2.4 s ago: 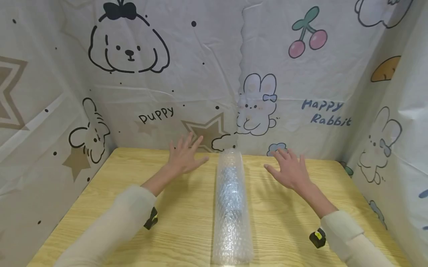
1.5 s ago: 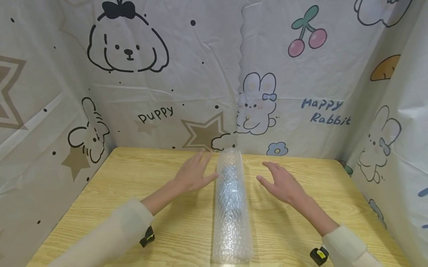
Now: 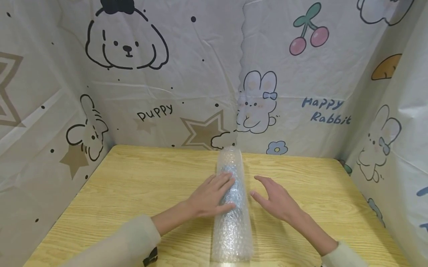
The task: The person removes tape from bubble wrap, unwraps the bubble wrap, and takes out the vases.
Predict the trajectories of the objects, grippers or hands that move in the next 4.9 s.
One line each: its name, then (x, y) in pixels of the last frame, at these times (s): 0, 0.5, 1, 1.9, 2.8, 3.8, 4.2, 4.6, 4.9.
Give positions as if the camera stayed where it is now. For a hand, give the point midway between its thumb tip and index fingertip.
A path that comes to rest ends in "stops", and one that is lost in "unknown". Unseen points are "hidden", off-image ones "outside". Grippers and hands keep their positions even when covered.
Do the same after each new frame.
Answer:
clear bubble wrap sheet: (231, 204) (231, 204) (232, 204) (232, 203) (232, 203) (236, 204) (240, 205) stops
right hand: (247, 182) (237, 186) (235, 186) (234, 187) (234, 186) (249, 190) (254, 193) (256, 195) (256, 196)

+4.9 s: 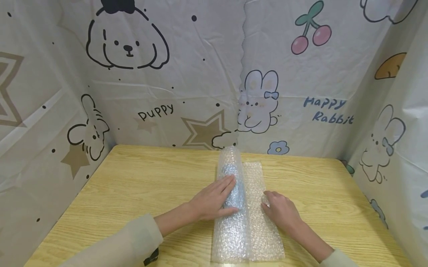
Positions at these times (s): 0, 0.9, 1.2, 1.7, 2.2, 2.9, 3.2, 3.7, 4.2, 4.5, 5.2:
clear bubble wrap sheet: (243, 205) (242, 205) (242, 205) (240, 205) (237, 205) (234, 205) (234, 205) stops
light blue ceramic vase: (232, 191) (232, 191) (231, 191) (228, 191) (222, 191) (217, 191) (216, 191) (212, 192) stops
right hand: (258, 196) (247, 191) (236, 192) (228, 193) (218, 194) (209, 195) (206, 196) (197, 197) (194, 196) (199, 192) (229, 187)

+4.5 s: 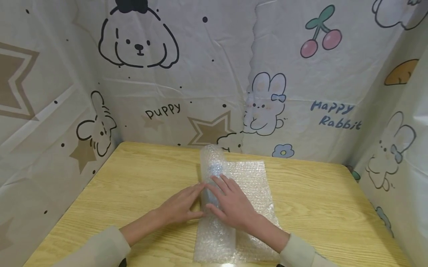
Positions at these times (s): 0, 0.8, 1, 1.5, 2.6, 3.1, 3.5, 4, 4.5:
right hand: (203, 192) (233, 188) (236, 196) (238, 207) (237, 208) unknown

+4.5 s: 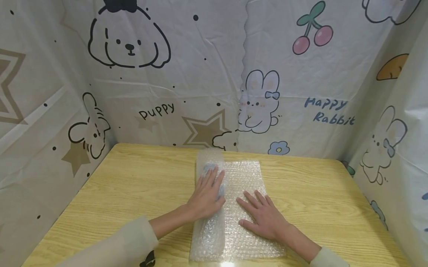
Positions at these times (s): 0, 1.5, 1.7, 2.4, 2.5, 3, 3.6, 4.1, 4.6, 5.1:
clear bubble wrap sheet: (230, 205) (225, 206) (224, 206) (219, 205) (218, 206) (214, 205) stops
left hand: (218, 181) (191, 177) (186, 178) (174, 181) (171, 181) (160, 184) (156, 178) (167, 176) (183, 175) (197, 176)

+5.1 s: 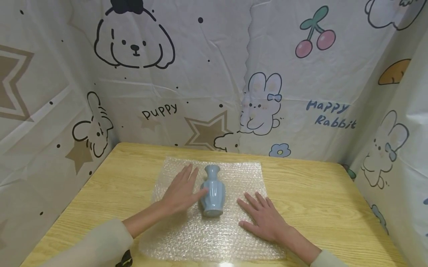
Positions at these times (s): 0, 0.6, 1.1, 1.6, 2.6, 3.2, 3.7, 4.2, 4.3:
light blue ceramic vase: (213, 193) (213, 193) (214, 193) (214, 194) (211, 198) (211, 164) (213, 149) (213, 144) (213, 143)
left hand: (198, 176) (211, 182) (212, 184) (212, 189) (209, 191) (209, 162) (210, 147) (209, 142) (209, 141)

